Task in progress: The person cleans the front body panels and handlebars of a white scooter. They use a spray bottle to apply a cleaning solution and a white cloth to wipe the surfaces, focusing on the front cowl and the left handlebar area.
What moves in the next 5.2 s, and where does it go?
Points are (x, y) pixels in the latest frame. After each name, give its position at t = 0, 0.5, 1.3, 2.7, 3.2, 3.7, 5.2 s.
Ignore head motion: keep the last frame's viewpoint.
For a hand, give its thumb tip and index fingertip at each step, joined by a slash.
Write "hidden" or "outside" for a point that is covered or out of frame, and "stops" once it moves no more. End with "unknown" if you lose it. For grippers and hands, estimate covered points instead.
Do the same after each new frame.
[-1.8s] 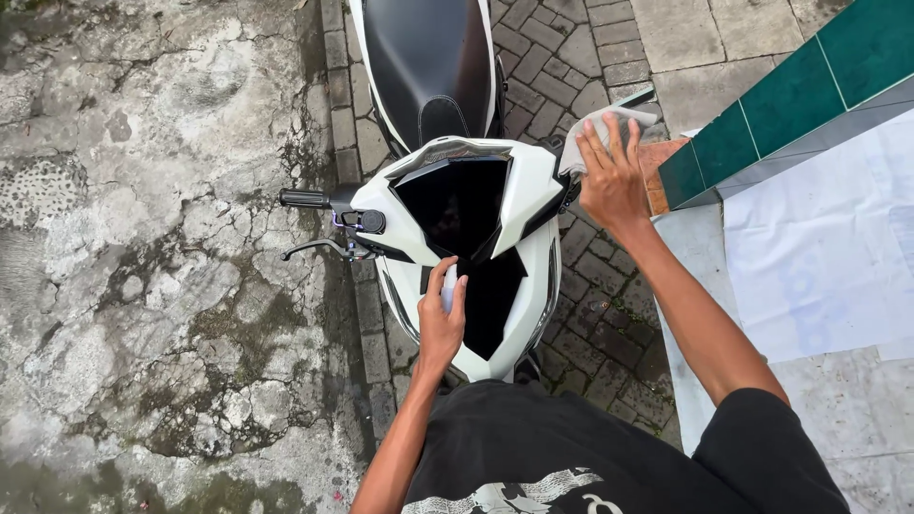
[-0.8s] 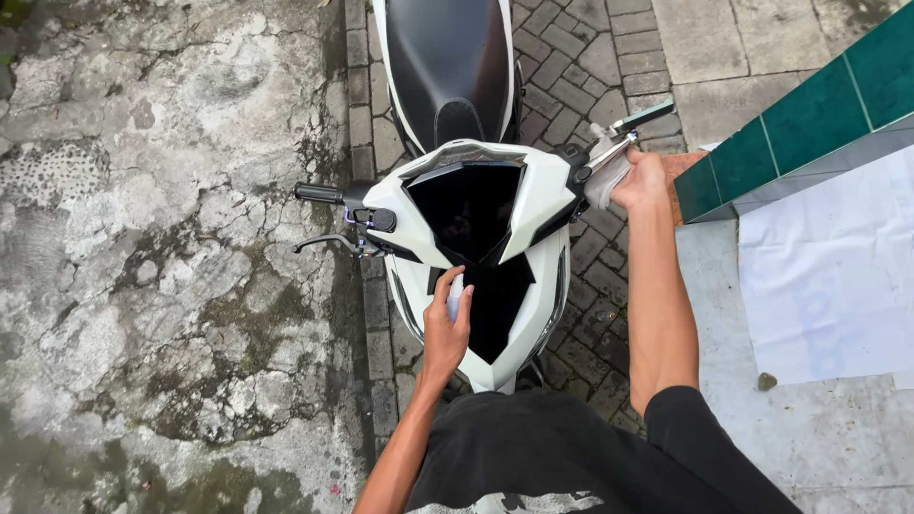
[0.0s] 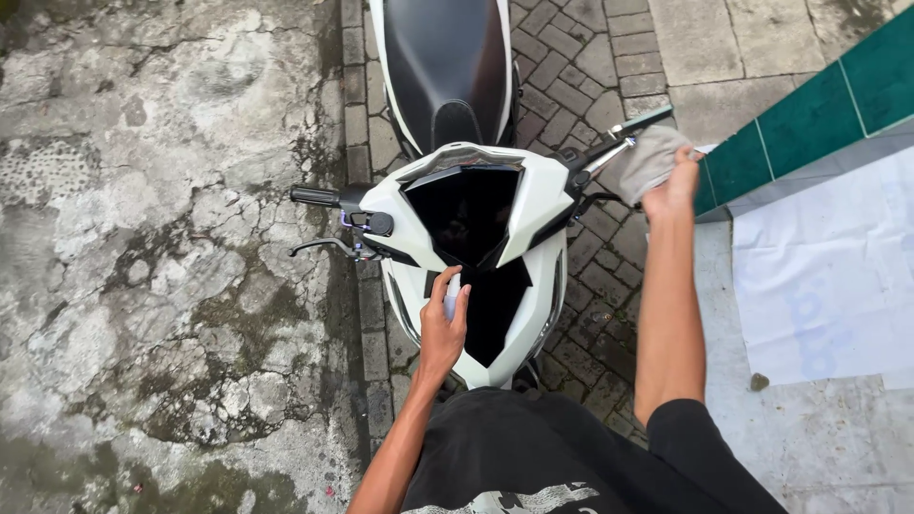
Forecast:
white cleaning cloth: (650, 161) (609, 172) (597, 179) (642, 118) (645, 123) (675, 145) (636, 104)
right hand: (690, 145)/(675, 142) (643, 154)/(626, 152) (628, 159)/(610, 159) (674, 105)/(648, 113) (633, 127)/(612, 151) (710, 141)/(695, 137) (645, 101)/(641, 110)

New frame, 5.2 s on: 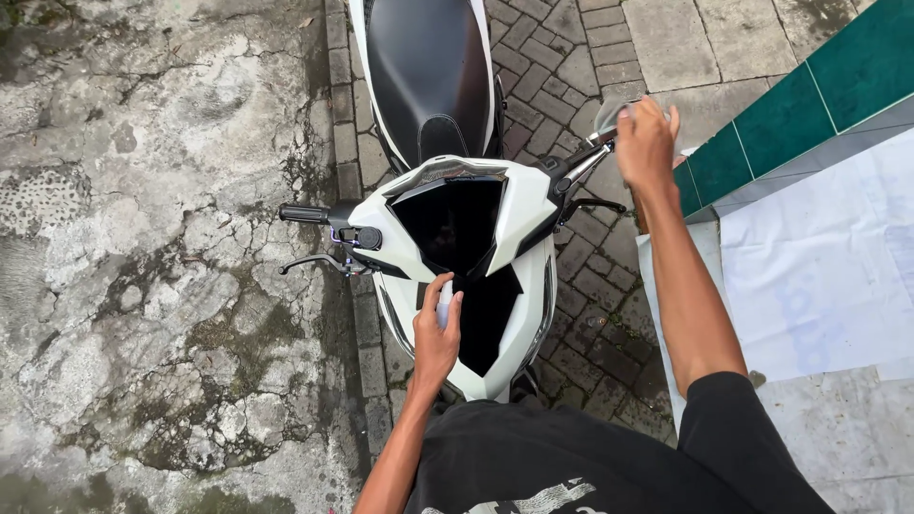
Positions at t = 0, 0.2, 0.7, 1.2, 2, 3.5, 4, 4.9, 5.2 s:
white cleaning cloth: (615, 116) (599, 122) (619, 109) (619, 158) (564, 214) (580, 212) (571, 220) (556, 234) (547, 232)
right hand: (624, 113)/(621, 121) (604, 133)/(613, 145) (634, 105)/(639, 118) (653, 147)/(631, 148) (549, 223)/(543, 220) (605, 218)/(590, 209) (599, 211)/(582, 202) (547, 233)/(549, 223) (548, 224)/(552, 220)

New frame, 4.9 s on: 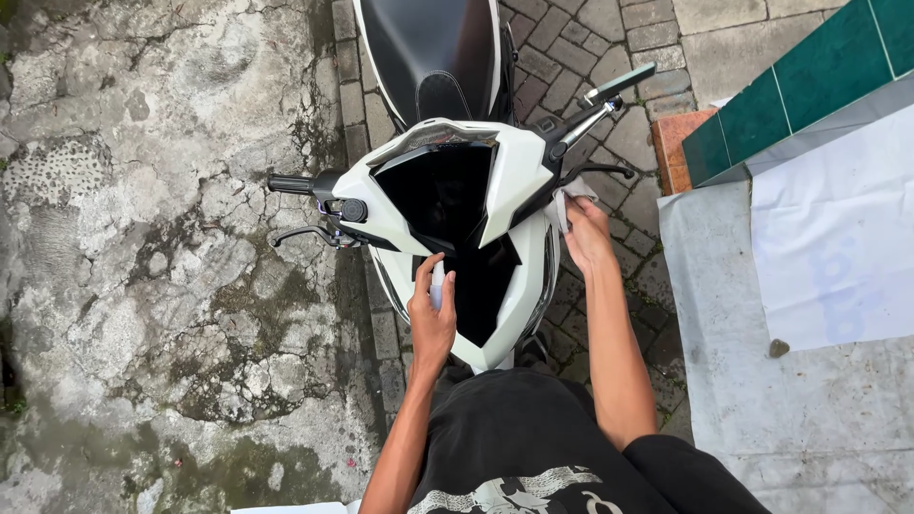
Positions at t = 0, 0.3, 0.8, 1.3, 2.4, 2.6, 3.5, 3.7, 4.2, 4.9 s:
white cleaning cloth: (570, 200) (560, 199) (573, 185) (606, 164) (603, 175) (593, 174) (576, 198) (571, 196) (562, 206) (538, 195)
small white spray bottle: (437, 283) (435, 282) (435, 280) (422, 279) (429, 278) (423, 280) (447, 277) (449, 276) (443, 276) (387, 286)
left hand: (450, 275)/(443, 252) (448, 275)/(441, 253) (447, 274)/(442, 251) (436, 270)/(426, 249) (439, 269)/(433, 248) (435, 271)/(426, 252) (459, 268)/(452, 247) (462, 268)/(455, 247) (453, 268)/(446, 247) (397, 278)/(391, 259)
right hand: (559, 200)/(562, 189) (560, 190)/(565, 185) (580, 169)/(580, 175) (639, 142)/(626, 159) (632, 163)/(626, 168) (617, 160)/(606, 169) (581, 186)/(570, 192) (576, 194)/(572, 197) (574, 210)/(567, 215) (522, 212)/(519, 194)

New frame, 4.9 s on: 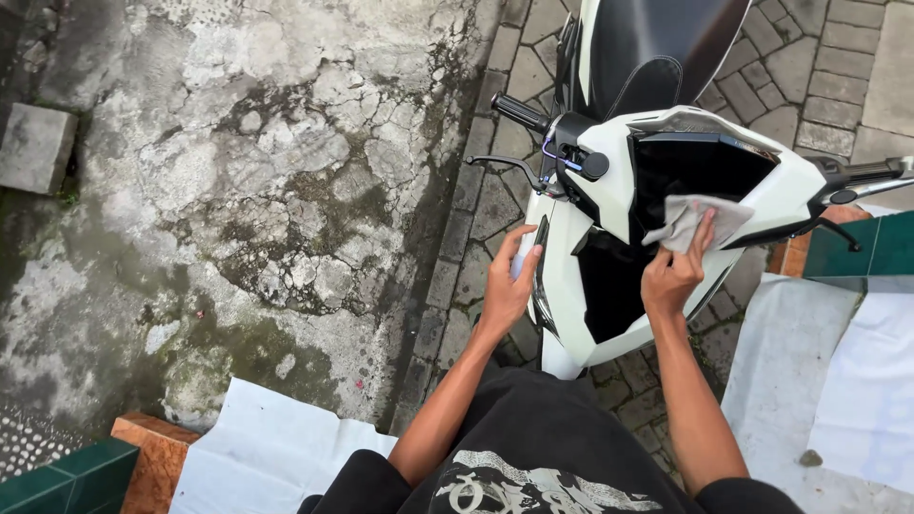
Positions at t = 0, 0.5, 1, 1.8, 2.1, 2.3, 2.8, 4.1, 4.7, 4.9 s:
white cleaning cloth: (697, 223) (621, 236) (606, 287) (632, 299) (637, 300) (654, 281) (624, 168) (634, 164) (605, 222) (608, 221)
small white spray bottle: (523, 254) (524, 267) (563, 247) (572, 194) (569, 192) (563, 197) (506, 272) (517, 276) (530, 276) (524, 281)
left hand: (537, 250)/(537, 230) (539, 263)/(542, 244) (572, 248)/(569, 214) (576, 189)/(585, 160) (572, 190)/(580, 163) (568, 199)/(567, 168) (516, 271)/(505, 244) (526, 278)/(518, 250) (541, 277)/(536, 249) (534, 281)/(527, 253)
right hand: (671, 233)/(677, 215) (605, 247)/(603, 237) (653, 277)/(618, 276) (651, 287)/(638, 286) (657, 289)/(644, 286) (664, 282)/(658, 278) (584, 173)/(595, 135) (606, 182)/(616, 139) (588, 243)/(584, 208) (592, 241)/(585, 208)

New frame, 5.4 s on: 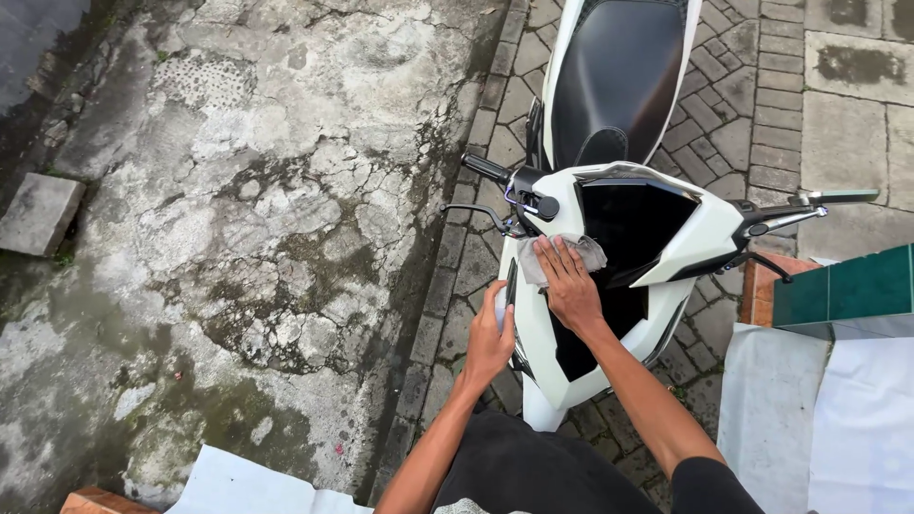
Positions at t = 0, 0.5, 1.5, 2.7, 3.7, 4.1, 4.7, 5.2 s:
white cleaning cloth: (561, 258) (606, 307) (567, 169) (554, 273) (541, 275) (521, 260) (560, 339) (554, 225)
small white spray bottle: (501, 307) (505, 309) (462, 254) (498, 239) (497, 224) (491, 223) (494, 228) (498, 233)
left hand: (511, 310)/(507, 284) (515, 313)/(508, 288) (473, 257)/(472, 229) (496, 243)/(527, 210) (493, 237)/(529, 195) (481, 235)/(522, 194) (484, 241)/(523, 199) (486, 246)/(526, 202)
right hand: (553, 275)/(534, 243) (605, 325)/(615, 315) (547, 186)/(555, 181) (541, 293)/(533, 253) (525, 289)/(525, 249) (512, 273)/(513, 232) (583, 340)/(557, 358) (561, 238)/(566, 215)

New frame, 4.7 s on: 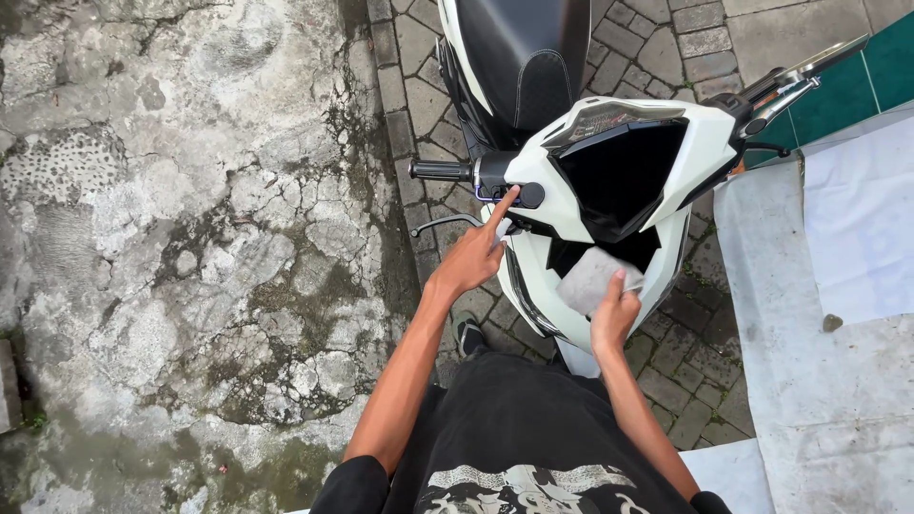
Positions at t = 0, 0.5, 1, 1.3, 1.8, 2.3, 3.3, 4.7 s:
white cleaning cloth: (596, 281) (555, 195) (574, 215) (585, 230) (634, 221) (521, 156) (516, 187) (465, 203)
small white spray bottle: (501, 230) (506, 231) (510, 234) (510, 233) (513, 231) (520, 235) (510, 283) (432, 276)
left hand: (498, 247)/(516, 188) (501, 248)/(519, 189) (506, 252)/(524, 194) (506, 251)/(523, 193) (509, 248)/(526, 188) (516, 251)/(525, 202) (517, 298)/(515, 259) (444, 273)/(442, 260)
right hand: (620, 274)/(601, 299) (567, 203)/(564, 181) (592, 239)/(582, 205) (602, 249)/(592, 220) (635, 250)/(641, 221) (521, 183)/(497, 168) (505, 223)/(480, 193) (469, 231)/(434, 215)

